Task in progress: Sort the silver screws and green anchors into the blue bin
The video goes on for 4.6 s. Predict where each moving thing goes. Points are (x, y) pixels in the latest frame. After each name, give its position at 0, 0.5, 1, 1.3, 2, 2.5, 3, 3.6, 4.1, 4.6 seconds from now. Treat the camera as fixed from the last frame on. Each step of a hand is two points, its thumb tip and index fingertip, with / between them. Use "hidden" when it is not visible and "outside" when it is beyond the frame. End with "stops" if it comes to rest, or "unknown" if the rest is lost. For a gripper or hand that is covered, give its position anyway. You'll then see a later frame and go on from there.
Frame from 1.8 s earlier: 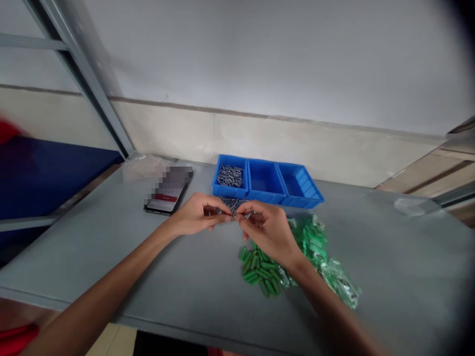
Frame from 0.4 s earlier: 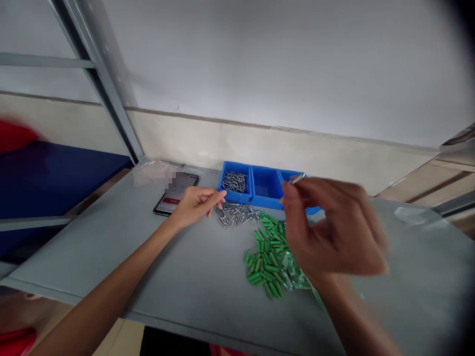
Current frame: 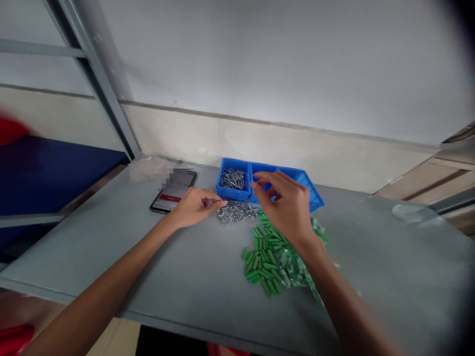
silver screw: hidden hidden hidden (245, 232) (245, 232) (245, 232) (245, 232) (245, 232) (244, 217) (246, 204)
left hand: (227, 203)/(222, 212) (222, 220)/(226, 216) (230, 222)/(233, 215) (236, 213)/(236, 213) (235, 214)/(236, 214) (238, 208)/(238, 211) (238, 202)/(238, 203) (225, 200)/(232, 191) (237, 209)/(239, 199) (240, 214)/(244, 211)
right hand: (257, 185)/(252, 180) (253, 219)/(247, 219) (250, 213)/(248, 215) (243, 211)/(242, 213) (243, 211)/(240, 207) (238, 216)/(236, 215) (242, 211)/(237, 213) (248, 217)/(245, 217) (246, 221)/(244, 224) (242, 209)/(242, 212)

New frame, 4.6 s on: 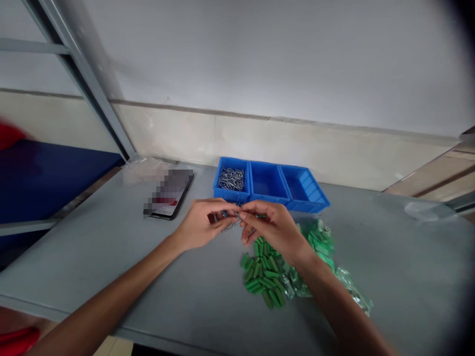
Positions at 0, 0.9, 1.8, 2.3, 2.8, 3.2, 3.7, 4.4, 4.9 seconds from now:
silver screw: hidden hidden hidden hidden hidden (247, 227) (242, 218) stops
left hand: (238, 218)/(241, 214) (235, 211)/(234, 216) (232, 208)/(235, 206) (230, 214)/(236, 214) (226, 205)/(229, 202) (224, 200)/(228, 200) (234, 215)/(234, 210) (238, 222)/(237, 221) (238, 224)/(238, 223)
right hand: (239, 213)/(239, 216) (242, 212)/(240, 208) (245, 211)/(236, 207) (241, 219)/(232, 212) (254, 185)/(253, 175) (253, 224)/(253, 228) (249, 223)/(246, 225) (244, 222)/(243, 224) (244, 224)/(241, 218)

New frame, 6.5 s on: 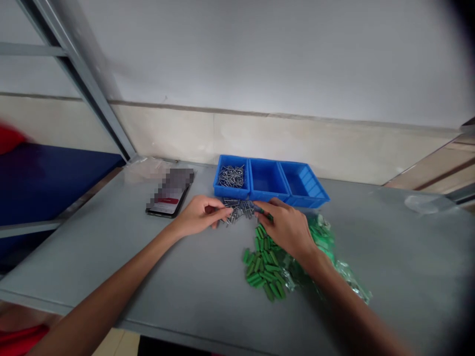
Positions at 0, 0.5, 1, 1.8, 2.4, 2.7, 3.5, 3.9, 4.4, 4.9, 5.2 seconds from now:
silver screw: hidden hidden (254, 211) (245, 210) (243, 212) (240, 210) (240, 209) (241, 207) (237, 205) (255, 190) hidden
left hand: (233, 211)/(227, 222) (233, 212)/(228, 222) (233, 211)/(228, 222) (237, 214)/(236, 216) (237, 215)/(238, 216) (236, 213)/(235, 215) (234, 211)/(232, 214) (234, 210)/(232, 213) (231, 204)/(232, 207) (228, 200)/(228, 208) (228, 200)/(227, 210)
right hand: (261, 212)/(255, 203) (261, 212)/(257, 211) (260, 213)/(261, 219) (255, 214)/(249, 213) (252, 215)/(244, 215) (251, 214)/(242, 210) (251, 210)/(247, 206) (255, 208)/(249, 204) (251, 212)/(245, 210) (269, 189)/(263, 192) (247, 172)/(243, 164)

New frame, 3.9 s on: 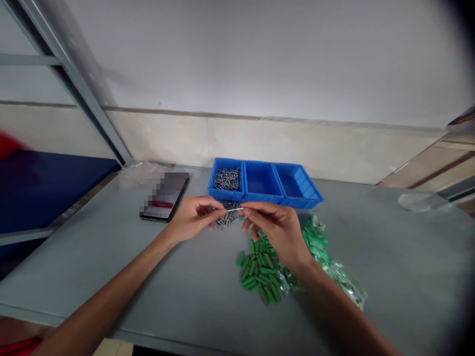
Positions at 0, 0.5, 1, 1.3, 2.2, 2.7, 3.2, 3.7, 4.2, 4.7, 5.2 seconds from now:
silver screw: (234, 210) (230, 208) (246, 193) hidden hidden hidden hidden hidden hidden hidden hidden
silver screw: hidden hidden hidden hidden (245, 215) (236, 216) (237, 213) (286, 172) hidden hidden hidden
silver screw: hidden hidden hidden hidden hidden hidden hidden hidden hidden (245, 217) (232, 210)
left hand: (227, 213)/(226, 216) (223, 207)/(225, 210) (220, 203)/(220, 211) (220, 203)/(220, 213) (226, 209)/(225, 218) (231, 218)/(233, 215) (232, 217)/(234, 218) (221, 199)/(227, 204) (223, 203)/(223, 214) (228, 210)/(226, 224) (233, 223)/(236, 224)
right hand: (247, 210)/(241, 207) (243, 215)/(237, 212) (259, 191)/(254, 194) (239, 175)/(235, 167) (255, 215)/(247, 218) (244, 218)/(237, 217) (244, 215)/(239, 215) (286, 194)/(287, 183) (256, 196)/(252, 195) (251, 217)/(249, 217) (237, 208)/(231, 204)

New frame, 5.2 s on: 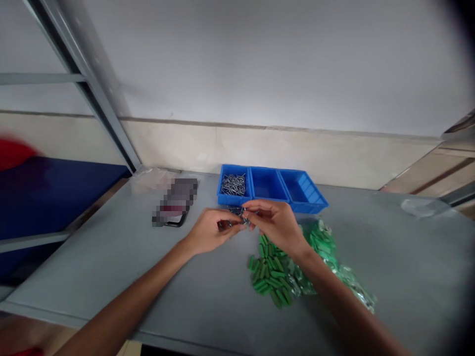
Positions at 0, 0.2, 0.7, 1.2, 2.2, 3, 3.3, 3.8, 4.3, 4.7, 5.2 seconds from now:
silver screw: (243, 216) (247, 217) (258, 216) (258, 217) (258, 221) hidden hidden hidden hidden hidden hidden
silver screw: hidden hidden hidden hidden hidden hidden hidden (255, 216) (249, 217) (247, 215) (246, 210)
left hand: (244, 227)/(247, 229) (248, 226)/(250, 224) (261, 220)/(261, 223) (256, 218)/(258, 222) (257, 226)/(257, 228) (226, 190)/(225, 202) (231, 197)/(228, 207) (236, 202)/(231, 214) (245, 214)/(244, 215) (245, 219)/(244, 222) (244, 217)/(243, 222)
right hand: (248, 213)/(242, 209) (253, 209)/(248, 206) (266, 216)/(264, 216) (263, 218)/(262, 217) (265, 221)/(260, 218) (249, 188)/(245, 179) (263, 219)/(258, 222) (264, 219)/(256, 219) (256, 222)/(254, 224) (254, 217)/(251, 218) (255, 208)/(249, 205)

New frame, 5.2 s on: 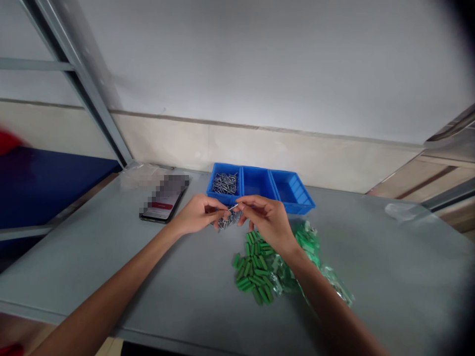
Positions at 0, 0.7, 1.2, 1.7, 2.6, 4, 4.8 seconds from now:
left hand: (231, 215)/(230, 219) (226, 201)/(222, 214) (217, 191)/(214, 207) (219, 199)/(214, 211) (226, 206)/(218, 218) (233, 213)/(236, 215) (234, 218)/(234, 223)
right hand: (242, 205)/(236, 203) (231, 219)/(231, 228) (254, 172)/(249, 174) (249, 215)/(246, 217) (250, 220)/(248, 222) (241, 212)/(241, 209) (239, 213)/(236, 211)

